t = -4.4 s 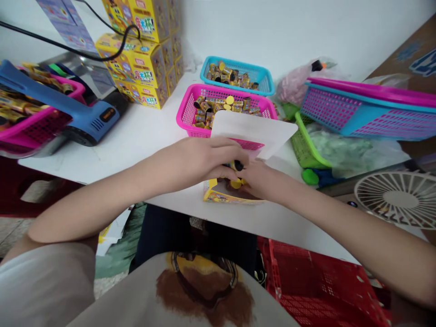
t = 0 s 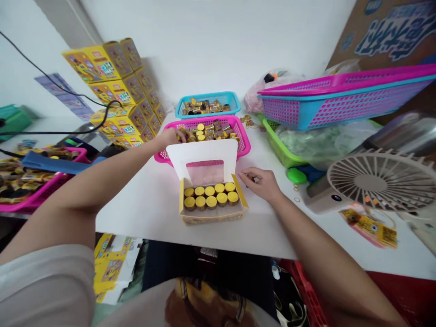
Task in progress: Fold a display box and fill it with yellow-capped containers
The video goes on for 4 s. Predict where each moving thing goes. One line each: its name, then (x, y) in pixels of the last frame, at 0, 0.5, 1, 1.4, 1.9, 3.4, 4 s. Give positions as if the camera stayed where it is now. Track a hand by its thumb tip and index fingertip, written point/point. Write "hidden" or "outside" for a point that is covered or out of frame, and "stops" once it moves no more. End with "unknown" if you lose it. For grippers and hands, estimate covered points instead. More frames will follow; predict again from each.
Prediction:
bunch of yellow-capped containers: hidden (134, 195) (168, 186) (168, 204) (128, 226) (145, 228) (153, 235)
right hand: (238, 174)/(240, 179) (213, 186)/(213, 180) (167, 201)/(176, 191) (172, 228)/(170, 215) (209, 280)/(203, 278) (178, 192)/(182, 191) (221, 208)/(211, 205)

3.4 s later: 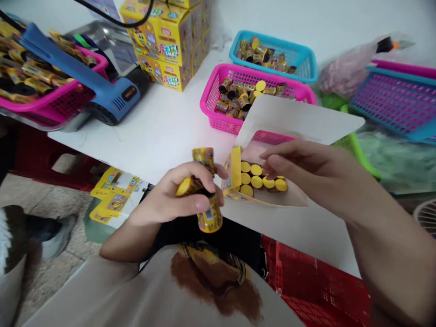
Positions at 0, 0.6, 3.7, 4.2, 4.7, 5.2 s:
bunch of yellow-capped containers: (203, 191) (212, 201) (254, 191) (254, 191) hidden hidden
bunch of yellow-capped containers: hidden hidden hidden (231, 52) (257, 137) (274, 140)
left hand: (208, 206)/(207, 194) (222, 192)/(214, 179) unknown
right hand: (258, 163)/(249, 161) (282, 194)/(269, 186) (312, 154)/(298, 163) (318, 155)/(304, 164) unknown

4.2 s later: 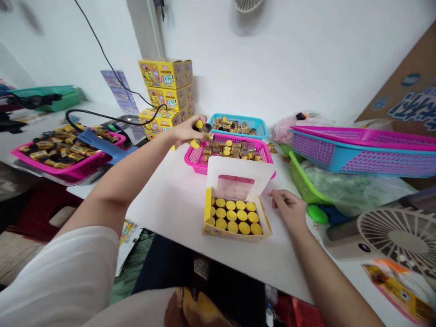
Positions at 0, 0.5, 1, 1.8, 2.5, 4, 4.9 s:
bunch of yellow-capped containers: (200, 133) (197, 181) (214, 181) (204, 187) (215, 193) (209, 194) (188, 195)
left hand: (207, 142)/(206, 127) (191, 178)/(201, 151) (211, 166)/(217, 161) (201, 171)/(209, 170) (219, 190)/(215, 175) (221, 198)/(209, 170) (192, 200)/(194, 176)

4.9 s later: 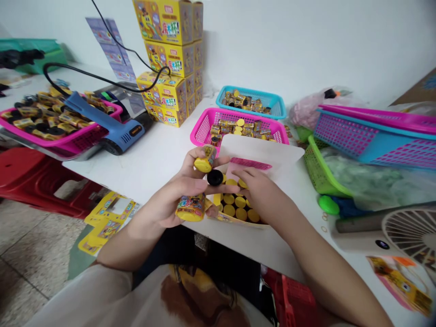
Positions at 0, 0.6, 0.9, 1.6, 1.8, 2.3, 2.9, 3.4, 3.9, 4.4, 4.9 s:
bunch of yellow-capped containers: (201, 182) (212, 194) (210, 194) (221, 221) (211, 213) (203, 194) (191, 187) (234, 187) (241, 193) (236, 193) (236, 193)
yellow-capped container: (217, 178) (238, 188) (266, 187) (259, 187) (257, 186) (257, 186) hidden hidden hidden hidden hidden
yellow-capped container: hidden hidden hidden (254, 203) (283, 174) hidden hidden hidden hidden hidden hidden
left hand: (208, 188)/(208, 158) (216, 194)/(224, 162) (217, 187)/(223, 161) (235, 199)/(250, 204) (228, 185)/(236, 186) (212, 166)/(205, 176) (196, 156)/(191, 169) (225, 159)/(225, 168) (193, 138)/(181, 127) (228, 147)/(231, 131) (234, 140)/(236, 130)
right hand: (246, 186)/(230, 176) (244, 188)/(235, 176) (263, 189)/(255, 181) (261, 204)/(231, 182) (280, 184)/(271, 172) (277, 184)/(270, 181) (236, 193)/(230, 197) (227, 201)/(230, 166) (242, 195)/(233, 184) (246, 187)/(247, 171) (248, 190)/(242, 186)

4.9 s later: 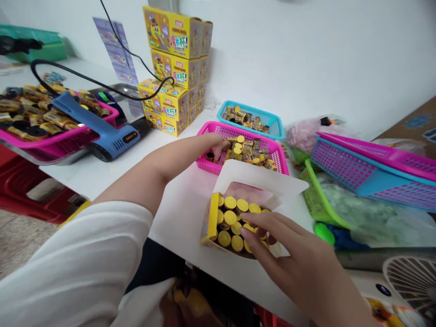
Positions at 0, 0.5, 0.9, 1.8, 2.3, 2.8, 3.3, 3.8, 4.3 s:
bunch of yellow-capped containers: hidden hidden (217, 158) (180, 181) (206, 213) (207, 219) (216, 230) stops
yellow-capped container: hidden hidden hidden hidden (257, 204) (243, 221) hidden hidden hidden
yellow-capped container: hidden hidden hidden hidden (228, 199) (227, 203) (248, 214) (265, 227) hidden
right hand: (249, 228)/(242, 220) (244, 234)/(235, 230) (239, 236)/(234, 237) (247, 229)/(245, 208) (270, 215)/(258, 194) (244, 228)/(240, 214) (253, 223)/(239, 203) (268, 230)/(257, 222) (258, 249)/(248, 237)

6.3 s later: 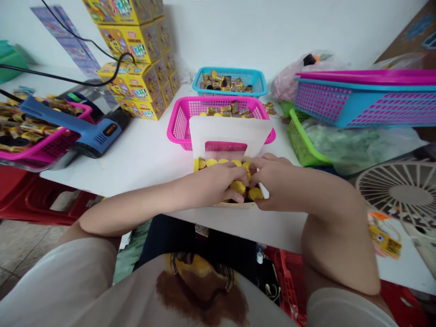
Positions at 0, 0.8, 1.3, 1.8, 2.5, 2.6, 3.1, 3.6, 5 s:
bunch of yellow-capped containers: hidden hidden hidden hidden (189, 140) (187, 142) (183, 113) (187, 123) hidden
yellow-capped container: hidden hidden hidden hidden (211, 137) (218, 133) (216, 183) (216, 195) (206, 185)
left hand: (237, 196)/(243, 190) (214, 105)/(209, 100) unknown
right hand: (258, 195)/(251, 195) (259, 181)/(245, 167) (256, 179)/(241, 169) (245, 166)/(228, 155) (216, 159)/(197, 143) (226, 154)/(209, 132) (220, 190)/(205, 179) (219, 203)/(213, 193) (213, 186)/(202, 180)

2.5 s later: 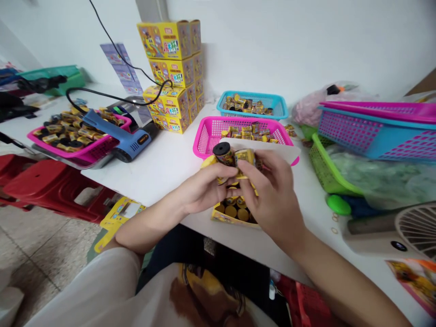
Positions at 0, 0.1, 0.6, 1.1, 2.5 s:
yellow display box: (242, 204) (242, 204) (242, 204) (242, 204) (243, 190)
bunch of yellow-capped containers: (225, 159) (224, 161) (212, 131) (212, 140) hidden
yellow-capped container: (245, 159) (253, 156) (238, 200) (237, 212) (231, 201)
left hand: (239, 174)/(242, 167) (232, 170)/(237, 163) (218, 145)/(219, 137) (215, 152)/(219, 137) (216, 216)/(221, 200)
right hand: (246, 178)/(236, 164) (257, 175)/(248, 156) (243, 208)/(228, 195) (240, 221)/(233, 210) (238, 203)/(228, 196)

